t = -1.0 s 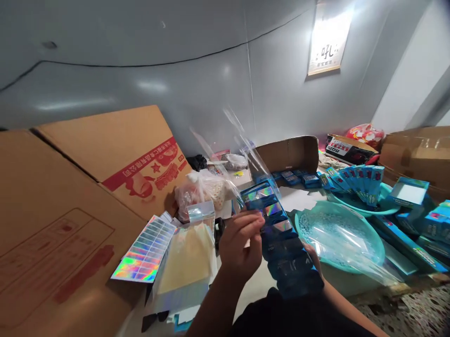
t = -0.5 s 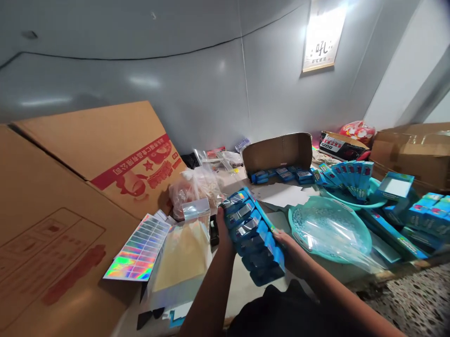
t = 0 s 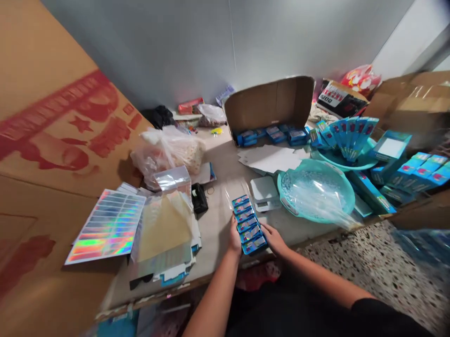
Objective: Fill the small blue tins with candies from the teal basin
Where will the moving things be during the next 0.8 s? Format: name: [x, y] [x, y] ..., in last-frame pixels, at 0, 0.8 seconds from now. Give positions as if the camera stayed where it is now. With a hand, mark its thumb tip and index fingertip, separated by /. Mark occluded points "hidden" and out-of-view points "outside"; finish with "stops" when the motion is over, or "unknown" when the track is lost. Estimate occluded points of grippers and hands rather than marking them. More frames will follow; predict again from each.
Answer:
right hand: [259, 224]/[253, 225] [259, 215]/[259, 205]

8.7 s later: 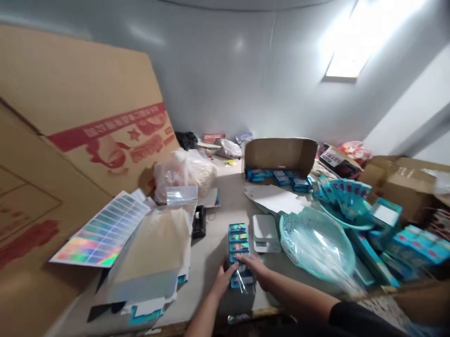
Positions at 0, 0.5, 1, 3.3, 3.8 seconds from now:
clear plastic sleeve of small blue boxes: [239, 254] [246, 256] outside outside outside
left hand: [238, 262]/[236, 256] [240, 269]/[236, 253] outside outside outside
right hand: [239, 256]/[238, 257] [250, 266]/[249, 252] outside outside outside

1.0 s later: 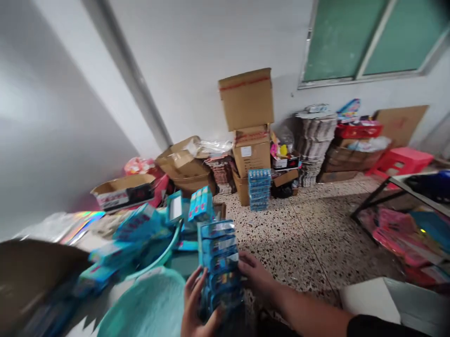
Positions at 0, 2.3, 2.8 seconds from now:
clear plastic sleeve of small blue boxes: [221, 273] [260, 164] [260, 167]
left hand: [217, 300]/[207, 272] [246, 165]/[245, 169] [249, 166]/[249, 170]
right hand: [237, 266]/[231, 259] [271, 157]/[272, 159] [267, 161]/[269, 165]

